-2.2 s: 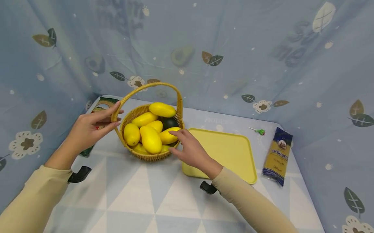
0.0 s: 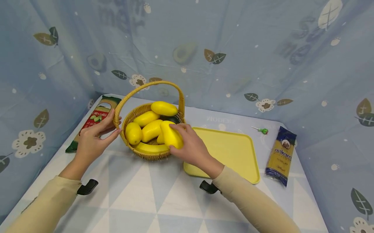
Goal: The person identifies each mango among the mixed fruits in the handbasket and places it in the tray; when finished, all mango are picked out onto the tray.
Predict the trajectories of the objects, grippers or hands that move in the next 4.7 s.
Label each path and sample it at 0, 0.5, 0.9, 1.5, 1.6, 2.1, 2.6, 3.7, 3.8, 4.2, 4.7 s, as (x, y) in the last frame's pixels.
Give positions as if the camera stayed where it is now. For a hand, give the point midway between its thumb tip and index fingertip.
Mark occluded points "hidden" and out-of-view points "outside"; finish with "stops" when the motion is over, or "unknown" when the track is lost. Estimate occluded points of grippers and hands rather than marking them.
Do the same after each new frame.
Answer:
yellow mango: (171, 135) (198, 136) (206, 137) (200, 137) stops
yellow mango: (161, 138) (161, 138) (161, 138) (161, 138) (161, 138) (161, 138) (161, 138) (169, 134) stops
right hand: (168, 136) (195, 138) (203, 137) (197, 138) (197, 138) (197, 137) (198, 136) (171, 132) (170, 133) (168, 135) (167, 137)

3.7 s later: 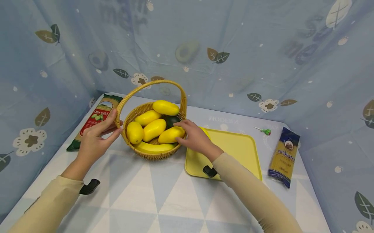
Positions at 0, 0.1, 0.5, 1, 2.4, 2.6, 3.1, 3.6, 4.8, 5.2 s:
yellow mango: (171, 135) (171, 135) (170, 136) (170, 137) (223, 136) (228, 139) (229, 140) (228, 141) stops
right hand: (173, 132) (172, 133) (169, 135) (169, 137) (224, 139) (229, 140) (228, 144) (227, 144) (211, 137) (189, 133)

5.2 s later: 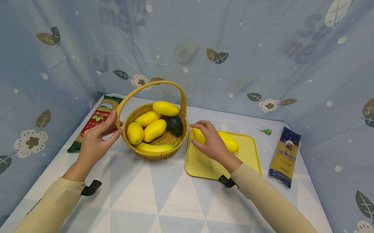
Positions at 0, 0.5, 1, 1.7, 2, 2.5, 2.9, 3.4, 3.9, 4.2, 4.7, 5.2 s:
yellow mango: (166, 108) (166, 108) (161, 108) (161, 110) (161, 111) (163, 116) (175, 123) (208, 137) (245, 138) (249, 142) (249, 144) (252, 144)
right hand: (189, 133) (165, 120) (159, 112) (162, 111) (161, 112) (163, 116) (175, 122) (209, 135) (246, 136) (250, 141) (249, 144) (253, 143)

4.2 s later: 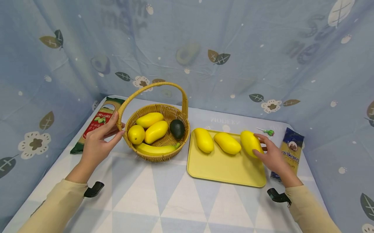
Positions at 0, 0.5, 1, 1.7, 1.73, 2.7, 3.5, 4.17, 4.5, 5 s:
yellow mango: (136, 135) (136, 135) (136, 135) (136, 135) (136, 135) (136, 135) (136, 135) (139, 134) (141, 136) (153, 135)
right hand: (252, 142) (252, 145) (256, 144) (238, 137) (235, 136) (162, 136) (131, 136) (135, 135) (138, 136) (153, 137)

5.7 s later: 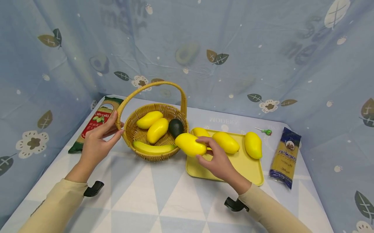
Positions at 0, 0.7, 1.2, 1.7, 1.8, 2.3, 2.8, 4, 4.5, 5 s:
yellow mango: (191, 144) (205, 160) (202, 162) stops
right hand: (195, 149) (207, 163) (205, 166) (204, 155) (202, 151) (176, 135) (156, 128) (150, 134) stops

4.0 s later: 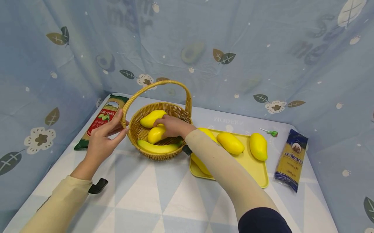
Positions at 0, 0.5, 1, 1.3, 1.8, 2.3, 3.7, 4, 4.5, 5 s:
yellow mango: (158, 133) (157, 133) (158, 134) (161, 133) (182, 133) (218, 146) (232, 170) stops
right hand: (155, 133) (154, 133) (155, 134) (158, 133) (180, 133) (216, 145) (232, 159) (225, 152) (200, 137) (172, 125)

